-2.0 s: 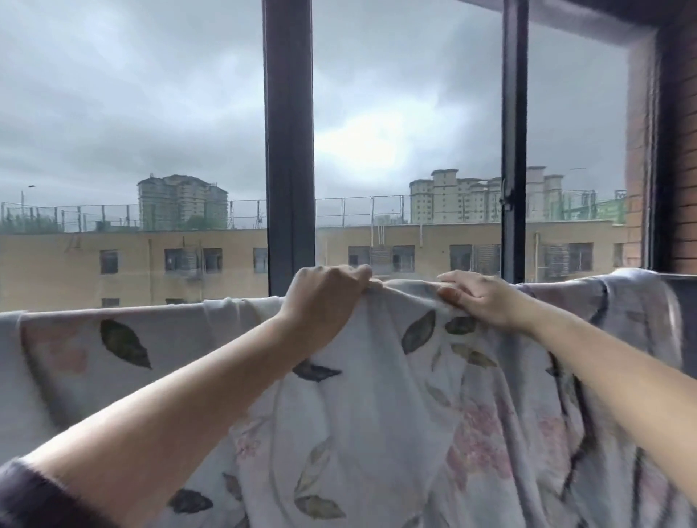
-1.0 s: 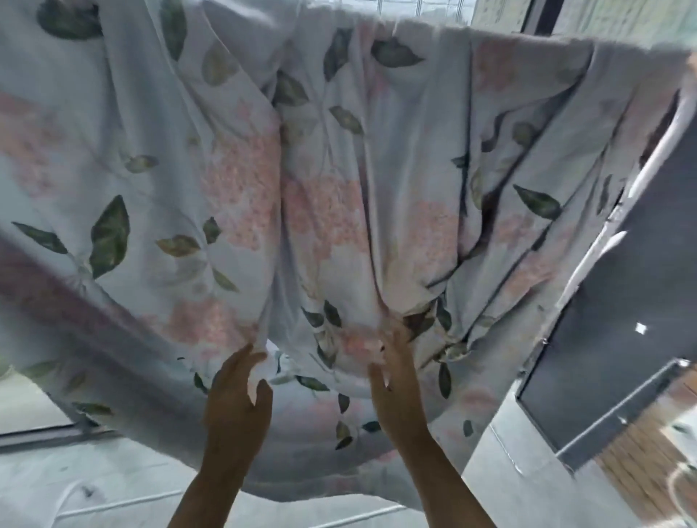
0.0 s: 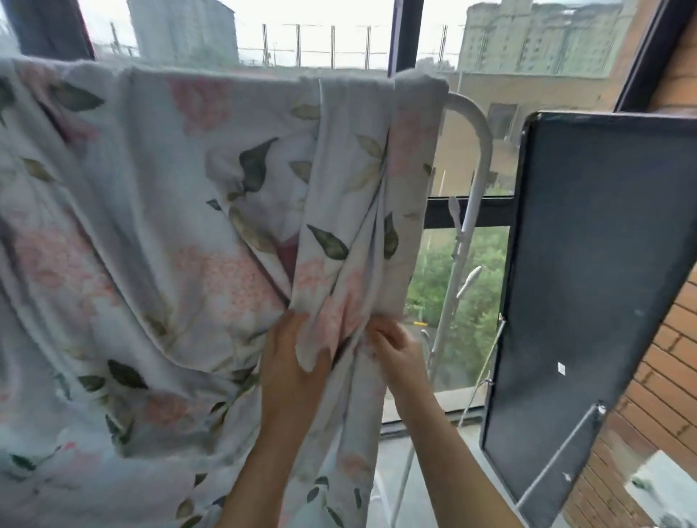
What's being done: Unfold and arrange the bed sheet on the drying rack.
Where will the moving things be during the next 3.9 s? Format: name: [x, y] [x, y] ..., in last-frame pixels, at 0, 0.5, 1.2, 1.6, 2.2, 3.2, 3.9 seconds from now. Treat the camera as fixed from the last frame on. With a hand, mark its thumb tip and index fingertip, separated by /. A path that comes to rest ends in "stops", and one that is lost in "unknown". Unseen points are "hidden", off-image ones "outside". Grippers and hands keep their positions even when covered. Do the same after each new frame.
floral bed sheet: [196, 283] [299, 303] [288, 253] [321, 215] [291, 200] [308, 230] [342, 231]
left hand: [325, 343]/[303, 314] [259, 219]/[273, 219] [325, 107]/[319, 124] outside outside [226, 4]/outside [317, 10]/outside
right hand: [365, 332]/[363, 325] [419, 231]/[406, 244] [416, 94]/[405, 114] [502, 5]/[477, 33] [474, 46]/[464, 55] [530, 109]/[537, 110] [429, 90]/[416, 99]

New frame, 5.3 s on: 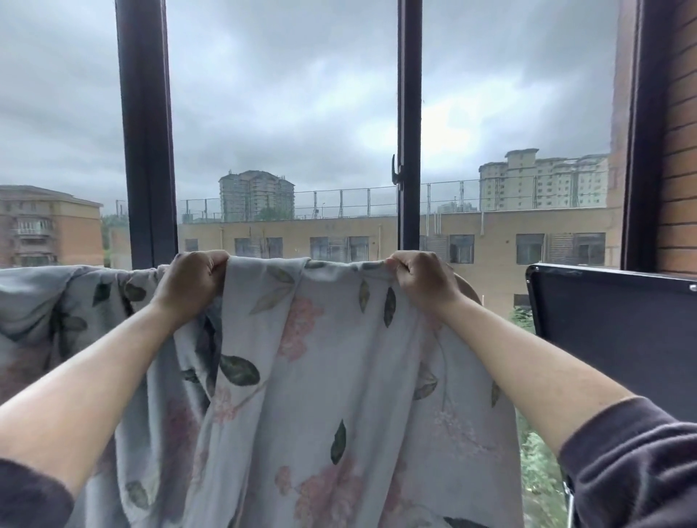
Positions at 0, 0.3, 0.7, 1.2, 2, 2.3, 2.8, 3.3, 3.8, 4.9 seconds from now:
floral bed sheet: [289, 392] [274, 378] [232, 391] [193, 399] [162, 397] [161, 399] [167, 395] [150, 447] [167, 446] [14, 451]
left hand: [226, 265]/[216, 284] [167, 247]/[158, 271] [113, 254]/[114, 265] [143, 263]/[131, 277] [16, 249]/[20, 263] [24, 247]/[30, 262] [95, 256]/[96, 268] [107, 429]/[106, 382] outside outside
right hand: [391, 259]/[395, 279] [416, 241]/[412, 254] [399, 247]/[402, 259] [308, 257]/[313, 276] [355, 247]/[355, 256] [351, 245]/[356, 258] [340, 254]/[351, 275] [248, 419]/[252, 375] outside outside

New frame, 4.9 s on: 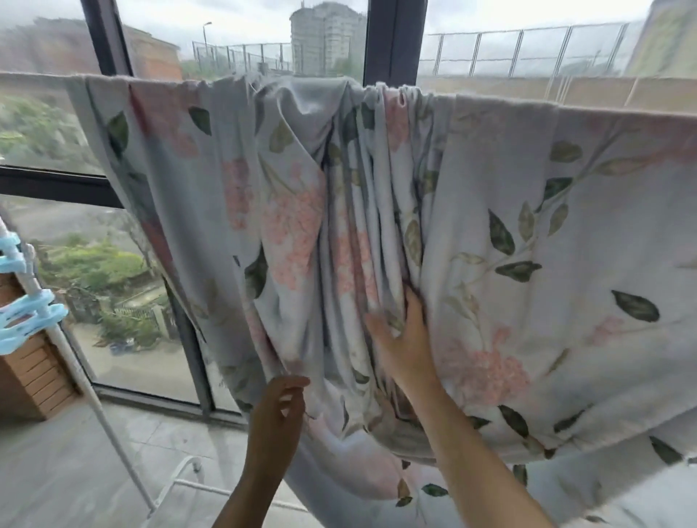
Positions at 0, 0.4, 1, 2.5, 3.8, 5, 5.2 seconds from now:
floral bed sheet: [392, 283] [384, 289] [373, 266] [331, 268] [315, 221] [328, 233] [324, 234]
left hand: [296, 395]/[308, 385] [281, 263]/[287, 252] [232, 165]/[232, 155] [236, 162]/[220, 171] [108, 33]/[103, 32] [195, 74]/[184, 82] [194, 80]/[181, 82]
right hand: [366, 310]/[382, 288] [430, 207]/[422, 214] [377, 92]/[398, 103] [373, 86]/[395, 110] [393, 74]/[409, 105] [399, 80]/[404, 103] [394, 79]/[411, 99]

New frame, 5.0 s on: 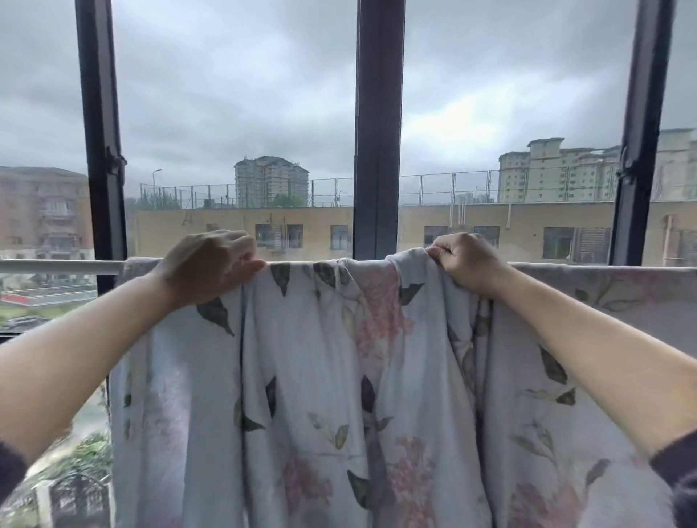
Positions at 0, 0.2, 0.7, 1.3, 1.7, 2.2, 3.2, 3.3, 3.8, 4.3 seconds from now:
floral bed sheet: [392, 392] [385, 392] [361, 366] [286, 367] [279, 372] [318, 381] [386, 423] [393, 433] [471, 420] [492, 445]
right hand: [428, 248]/[434, 264] [421, 246]/[441, 262] [452, 200]/[460, 214] [312, 205]/[317, 218] [313, 258]/[321, 266] [354, 238]/[370, 260] [503, 254]/[510, 268] [502, 266]/[510, 272] [598, 264]/[585, 267] [649, 282]/[623, 265]

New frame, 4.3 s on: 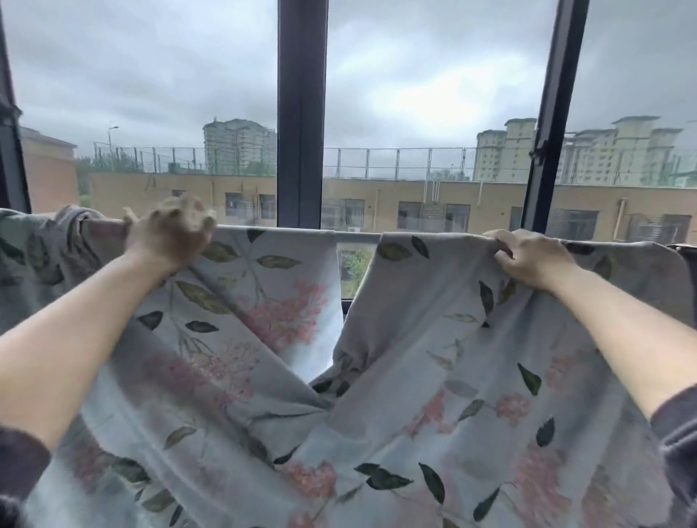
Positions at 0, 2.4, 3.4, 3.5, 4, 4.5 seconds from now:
floral bed sheet: [348, 392] [353, 329] [348, 374] [348, 372] [338, 264] [343, 316]
left hand: [208, 207]/[196, 207] [296, 207]/[287, 222] [300, 328]/[300, 355] [306, 288]/[308, 312] [264, 58]/[259, 64] [316, 249]/[310, 256]
right hand: [500, 251]/[487, 236] [454, 232]/[454, 240] [359, 374]/[389, 343] [342, 384]/[356, 357] [392, 128]/[388, 139] [380, 258]/[380, 261]

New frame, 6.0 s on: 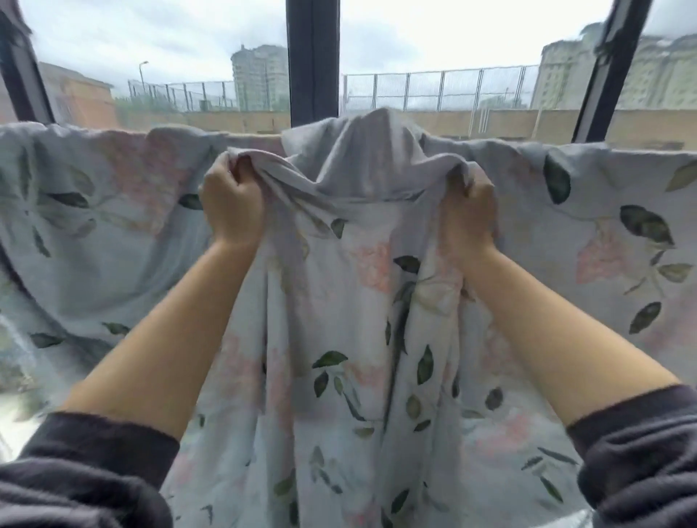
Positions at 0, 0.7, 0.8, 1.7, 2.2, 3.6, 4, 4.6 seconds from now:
floral bed sheet: [354, 316] [370, 258] [385, 258] [545, 274] [567, 231] [539, 250] [576, 176] [513, 251]
left hand: [238, 156]/[248, 163] [302, 112]/[301, 119] [363, 114]/[360, 126] [418, 128]/[384, 150] [423, 128]/[388, 149] [439, 118]/[408, 138] [500, 67]/[472, 94] [514, 109]/[496, 126]
right hand: [454, 164]/[441, 182] [416, 137]/[422, 158] [413, 135]/[415, 156] [657, 191]/[660, 160] outside [663, 66]/[645, 74] outside [589, 132]/[580, 143]

